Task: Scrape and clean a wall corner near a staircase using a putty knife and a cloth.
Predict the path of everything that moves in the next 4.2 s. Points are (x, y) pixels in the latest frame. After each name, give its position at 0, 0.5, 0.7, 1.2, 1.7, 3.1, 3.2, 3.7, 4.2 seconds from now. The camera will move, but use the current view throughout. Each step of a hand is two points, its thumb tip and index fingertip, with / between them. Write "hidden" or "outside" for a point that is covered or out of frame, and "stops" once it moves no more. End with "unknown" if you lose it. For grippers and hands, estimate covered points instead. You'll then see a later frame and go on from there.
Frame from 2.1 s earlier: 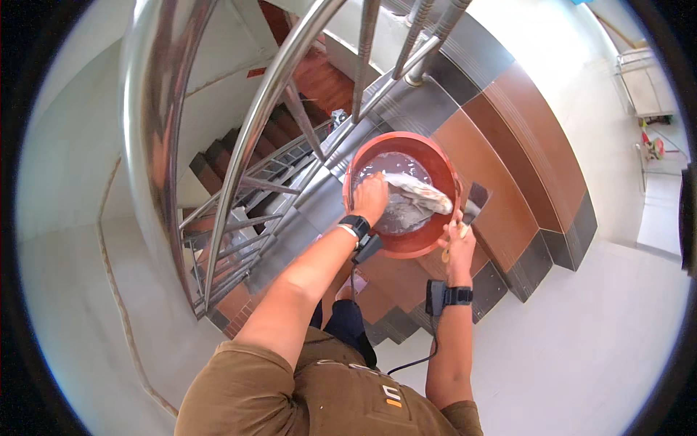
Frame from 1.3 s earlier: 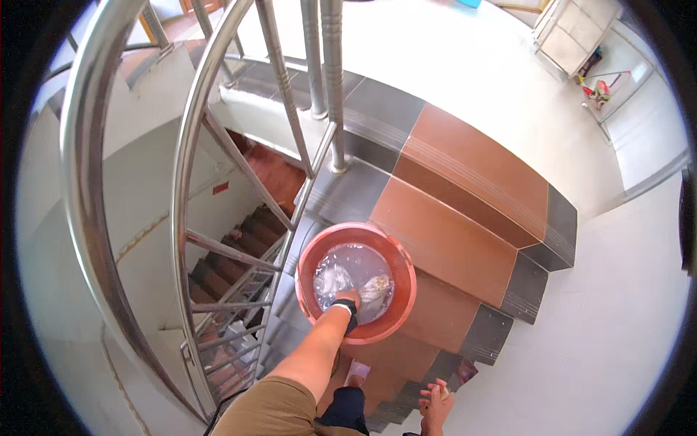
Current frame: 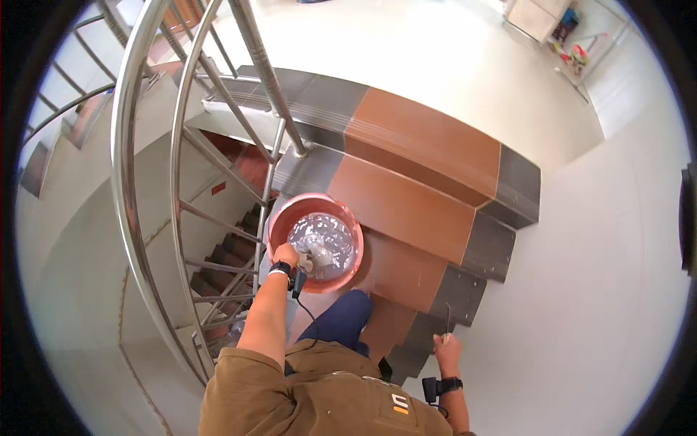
off-white cleaning cloth: (314, 256) (307, 232) (315, 215) stops
putty knife with wooden handle: (448, 330) (480, 315) (485, 305) (496, 251) (413, 65) (302, 13) (299, 20) outside (282, 3)
left hand: (297, 253)/(296, 253) (290, 239)/(288, 242) (296, 245)/(291, 248) (342, 197)/(324, 200) (433, 69)/(442, 84) (301, 10)/(306, 22) (300, 18)/(304, 29) outside/(296, 3) (279, 4)/(287, 3)
right hand: (439, 337)/(442, 343) (469, 324)/(472, 331) (474, 315)/(476, 322) (489, 267)/(491, 269) (433, 80)/(427, 65) (502, 30)/(506, 43) (493, 23)/(497, 34) outside outside

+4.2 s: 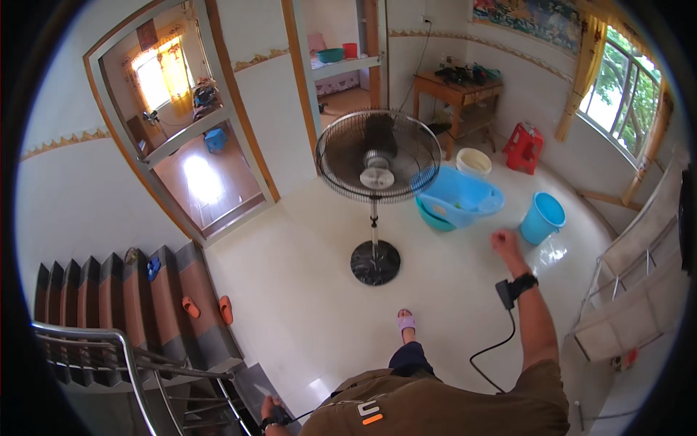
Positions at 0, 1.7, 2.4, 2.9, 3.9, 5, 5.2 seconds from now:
putty knife with wooden handle: (269, 398) (314, 424) (342, 412) outside outside hidden hidden
left hand: (266, 399)/(273, 402) (312, 423)/(323, 423) (348, 410)/(347, 411) outside outside unknown
right hand: (485, 236)/(484, 236) (368, 137)/(366, 127) (427, 97)/(425, 94) (421, 295)/(421, 294) (307, 428)/(308, 424) outside outside

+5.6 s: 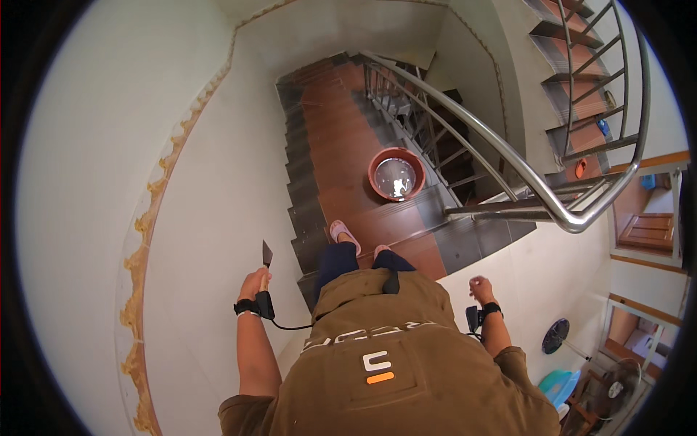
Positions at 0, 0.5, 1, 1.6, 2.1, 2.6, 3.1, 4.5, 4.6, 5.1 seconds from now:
putty knife with wooden handle: (266, 267) (262, 234) (252, 216) (268, 165) (264, 150) (277, 123) (288, 112) (315, 111) (314, 108) (321, 103)
left hand: (265, 268)/(268, 279) (260, 235)/(262, 245) (251, 215)/(253, 223) (268, 165)/(266, 169) (263, 149)/(263, 155) (276, 122)/(273, 128) (289, 108)/(285, 116) (314, 107)/(311, 114) (315, 106)/(311, 113) (322, 99)/(318, 106)
right hand: (470, 281)/(470, 282) (421, 244)/(423, 247) (410, 227)/(411, 230) (404, 221)/(404, 223) (375, 199)/(376, 198) (380, 193)/(385, 195) (382, 191)/(388, 195) (405, 181)/(416, 181) (403, 180)/(416, 181) (397, 202)/(407, 204)

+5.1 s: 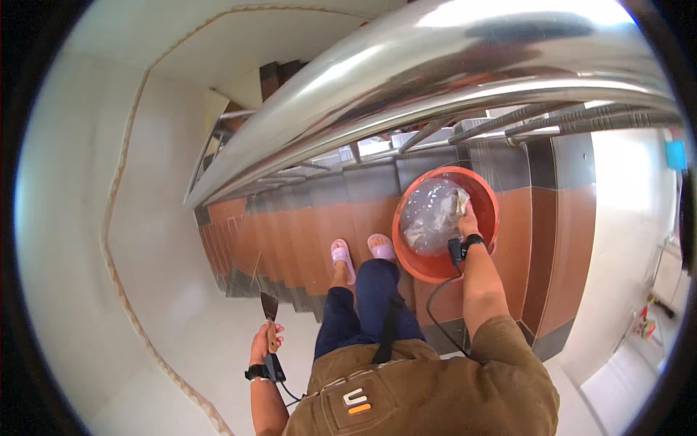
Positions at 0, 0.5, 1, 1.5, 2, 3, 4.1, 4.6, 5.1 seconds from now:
off-white cleaning cloth: (449, 211) (426, 224) (456, 238) (429, 225) (433, 242) (481, 289) (479, 274) stops
putty knife with wooden handle: (271, 322) (259, 286) (259, 258) (290, 247) (351, 224) (454, 233) (470, 233) (467, 239) (478, 246)
left hand: (265, 322)/(277, 327) (253, 287)/(264, 292) (253, 262)/(263, 265) (285, 251)/(290, 258) (355, 245)/(357, 242) (465, 243)/(470, 247) (478, 242)/(489, 248) (476, 278)/(485, 253) (473, 292)/(479, 255)
right hand: (460, 215)/(466, 197) (431, 239)/(435, 223) (486, 239)/(490, 221) (431, 238)/(438, 234) (453, 251)/(458, 246) (509, 315)/(517, 296) (500, 266)/(510, 251) (509, 279)/(500, 252) (496, 258)/(497, 251)

